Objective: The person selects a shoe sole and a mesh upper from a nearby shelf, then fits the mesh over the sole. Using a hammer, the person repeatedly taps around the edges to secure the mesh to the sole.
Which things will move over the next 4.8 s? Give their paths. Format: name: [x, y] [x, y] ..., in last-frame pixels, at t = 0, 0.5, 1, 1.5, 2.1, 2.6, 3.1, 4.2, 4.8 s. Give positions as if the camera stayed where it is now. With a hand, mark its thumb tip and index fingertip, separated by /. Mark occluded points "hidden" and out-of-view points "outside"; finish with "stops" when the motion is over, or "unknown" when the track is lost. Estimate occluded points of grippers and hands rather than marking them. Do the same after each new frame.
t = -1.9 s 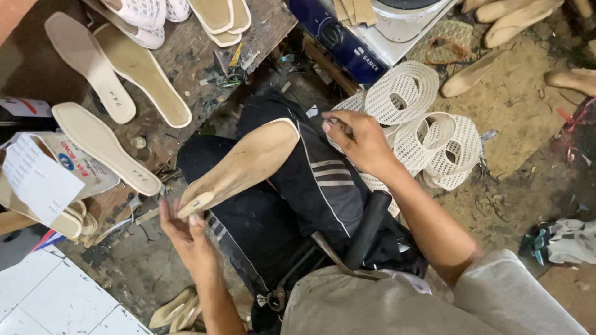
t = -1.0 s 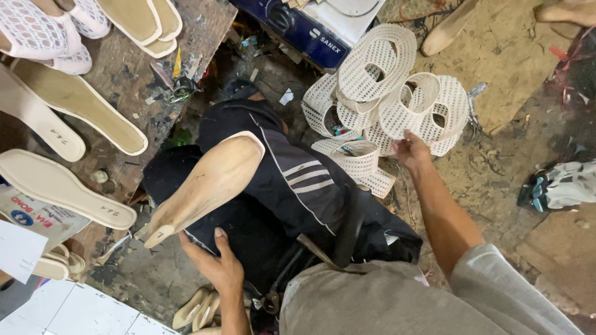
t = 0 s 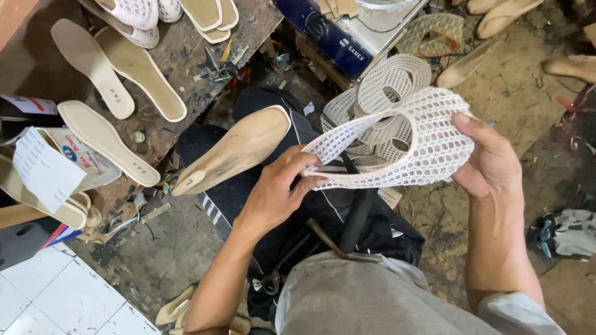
wooden shoe last with tan insole: [235, 149] [235, 149] [235, 149] [235, 149] [244, 156] [250, 159] [255, 157] [224, 177] [102, 172]
white mesh shoe upper: [396, 144] [363, 133] [260, 120] [241, 135] [253, 146] [259, 149] [263, 149] [240, 170] [125, 148]
left hand: [324, 180]/[315, 164] [298, 189]/[292, 168] [198, 194]/[177, 178] [198, 195]/[188, 175] [214, 205]/[194, 186] [232, 203]/[213, 181] [234, 202]/[215, 180] [296, 147]/[284, 118] [104, 134]/[50, 104]
right hand: [461, 119]/[441, 104] [442, 103]/[435, 92] [351, 73]/[355, 66] [297, 95]/[305, 94] [329, 90]/[328, 90] [331, 94]/[332, 92] [334, 91]/[333, 91] [318, 106]/[322, 107] [291, 273]/[274, 256]

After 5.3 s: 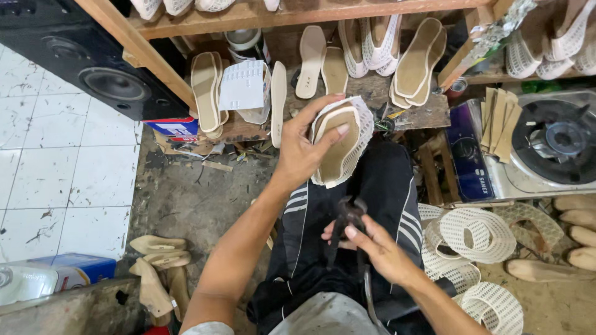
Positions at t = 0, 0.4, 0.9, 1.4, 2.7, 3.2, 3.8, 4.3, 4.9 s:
wooden shoe last with tan insole: [339, 142] [357, 158] [351, 150] [328, 151] [350, 219] [351, 218] [374, 191] [344, 162] [340, 167]
white mesh shoe upper: [346, 140] [360, 155] [354, 144] [330, 144] [351, 216] [355, 216] [379, 194] [343, 160] [340, 161]
dark metal lasting pincers: [346, 228] [399, 182] [377, 166] [340, 166] [367, 185] [356, 230] [345, 292] stops
left hand: [343, 130]/[340, 99] [361, 165]/[367, 135] [357, 155]/[360, 123] [323, 155]/[339, 117] [357, 199]/[361, 171] [357, 201]/[358, 171] [328, 161]/[320, 131] [326, 156]/[339, 151] [319, 156]/[335, 149]
right hand: [348, 233]/[339, 228] [391, 212]/[382, 195] [365, 185]/[376, 177] [336, 187]/[347, 181] [373, 209]/[383, 207] [368, 241]/[376, 250] [427, 228]/[402, 210] [350, 230]/[393, 178] [353, 229]/[366, 196]

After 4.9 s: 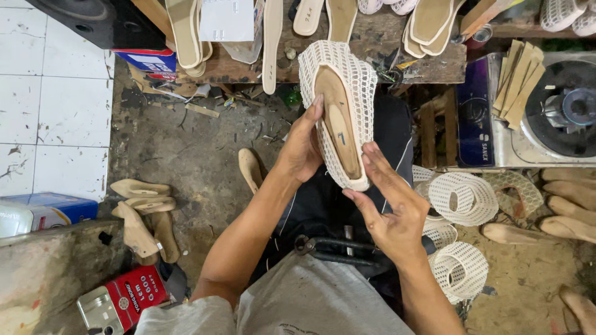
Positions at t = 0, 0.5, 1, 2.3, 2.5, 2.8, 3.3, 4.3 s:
wooden shoe last with tan insole: [339, 119] [329, 127] [339, 223] [344, 252] [344, 252] [345, 254] [346, 244] [330, 295]
white mesh shoe upper: [340, 112] [327, 118] [339, 209] [347, 237] [347, 237] [349, 240] [350, 230] [325, 290]
left hand: [316, 104]/[335, 97] [315, 115]/[328, 108] [329, 226]/[330, 193] [319, 215]/[315, 218] [319, 215]/[319, 215] [319, 212]/[315, 216] [324, 197]/[321, 201] [297, 299]/[292, 298]
right hand: [347, 188]/[366, 153] [338, 196]/[362, 170] [339, 286]/[355, 269] [382, 226]/[388, 227] [383, 225]/[388, 226] [387, 225]/[389, 227] [386, 214]/[386, 213] outside/[302, 257]

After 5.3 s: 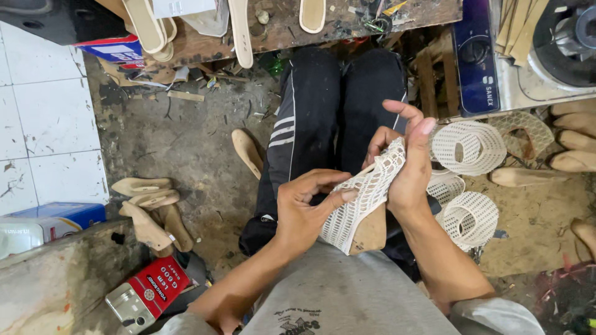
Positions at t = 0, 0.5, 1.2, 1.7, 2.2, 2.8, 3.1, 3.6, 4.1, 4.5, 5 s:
wooden shoe last with tan insole: [366, 207] [366, 228] [333, 196] [348, 82] [356, 86] [363, 82] [369, 82] [362, 87] [372, 148] [334, 109] [313, 102]
white mesh shoe upper: [363, 197] [375, 229] [331, 196] [347, 80] [356, 85] [363, 79] [369, 80] [362, 87] [379, 141] [331, 97] [311, 91]
black-handled cobbler's hammer: hidden hidden [378, 227] [386, 226] [451, 163] [371, 107] [386, 134] [389, 208] [388, 214] [387, 219] [385, 225]
left hand: [348, 192]/[347, 177] [354, 248]/[348, 202] [329, 181]/[345, 160] [296, 61]/[299, 46] [308, 80]/[306, 60] [309, 78]/[305, 60] [314, 76]/[308, 60] [314, 76]/[303, 54] [329, 82]/[332, 38] [328, 125]/[323, 89] [301, 123]/[302, 82]
right hand: [433, 123]/[387, 108] [458, 209]/[393, 152] [378, 152]/[375, 141] [408, 232]/[394, 209] [406, 171]/[414, 141] [355, 121]/[366, 112] [370, 142]/[374, 136] [389, 206]/[393, 189] [428, 167]/[407, 139] [368, 188]/[374, 169] [367, 210]/[373, 210]

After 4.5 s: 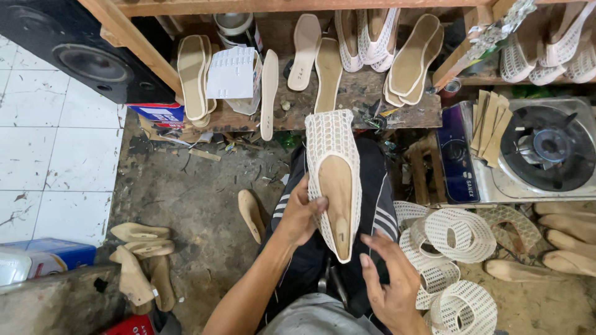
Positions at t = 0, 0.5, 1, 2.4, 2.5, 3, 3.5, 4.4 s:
wooden shoe last with tan insole: [335, 186] [318, 179] [299, 163] [305, 175] [300, 170] [367, 176] [365, 174] [349, 174]
white mesh shoe upper: [333, 177] [317, 170] [300, 165] [310, 169] [310, 161] [370, 174] [368, 172] [352, 173]
dark metal lasting pincers: [332, 279] [332, 279] [328, 271] [324, 293] [324, 293] [317, 277] [459, 162] [403, 178]
left hand: [329, 199]/[328, 169] [306, 195]/[311, 162] [279, 153]/[297, 146] [269, 158]/[276, 116] [287, 145]/[294, 116] [385, 170]/[387, 138] [396, 174]/[401, 143] [376, 175]/[388, 142]
right hand: [361, 261]/[367, 243] [359, 284]/[365, 284] [333, 269]/[321, 258] [375, 217]/[362, 205] [351, 230]/[334, 220] [316, 283]/[321, 271] [408, 172]/[431, 163] [413, 214]/[409, 193]

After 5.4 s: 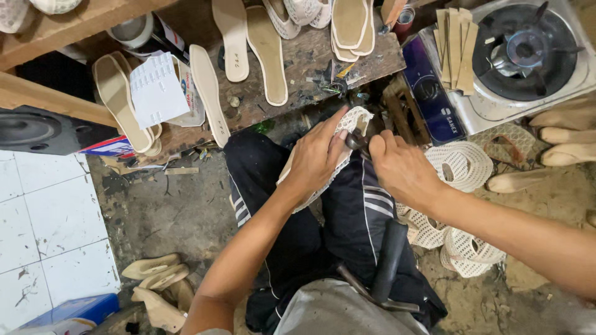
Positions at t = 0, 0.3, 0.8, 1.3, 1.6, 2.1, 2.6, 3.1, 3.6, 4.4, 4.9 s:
wooden shoe last with tan insole: [326, 160] [327, 161] [328, 163] [330, 166] [330, 165] [332, 166] [333, 168] [324, 170] [331, 193] [329, 197] [330, 200]
white mesh shoe upper: [329, 157] [330, 158] [330, 162] [332, 163] [333, 163] [334, 164] [335, 166] [324, 168] [331, 192] [329, 196] [330, 199]
dark metal lasting pincers: [363, 146] [365, 139] [366, 137] [368, 139] [366, 143] [368, 144] [386, 159] [334, 280] stops
black-handled cobbler's hammer: [386, 266] [386, 266] [386, 266] [386, 266] [386, 266] [386, 266] [386, 266] [386, 266] [431, 244] [365, 153] [353, 186]
left hand: [341, 137]/[342, 109] [343, 136]/[344, 109] [344, 130]/[348, 108] [347, 128]/[352, 110] [351, 128]/[357, 110] [353, 129]/[360, 113] [355, 128]/[360, 112] [329, 119]/[339, 103] [334, 165]/[333, 141] [334, 166]/[327, 139] [293, 138]/[330, 135]
right hand: [384, 159]/[384, 148] [385, 157]/[386, 145] [382, 156]/[385, 146] [385, 159]/[388, 150] [372, 160]/[385, 150] [371, 160]/[385, 151] [374, 158]/[378, 164] [381, 289]/[364, 264] [462, 254]/[443, 232] [353, 180]/[359, 171] [357, 201]/[365, 190]

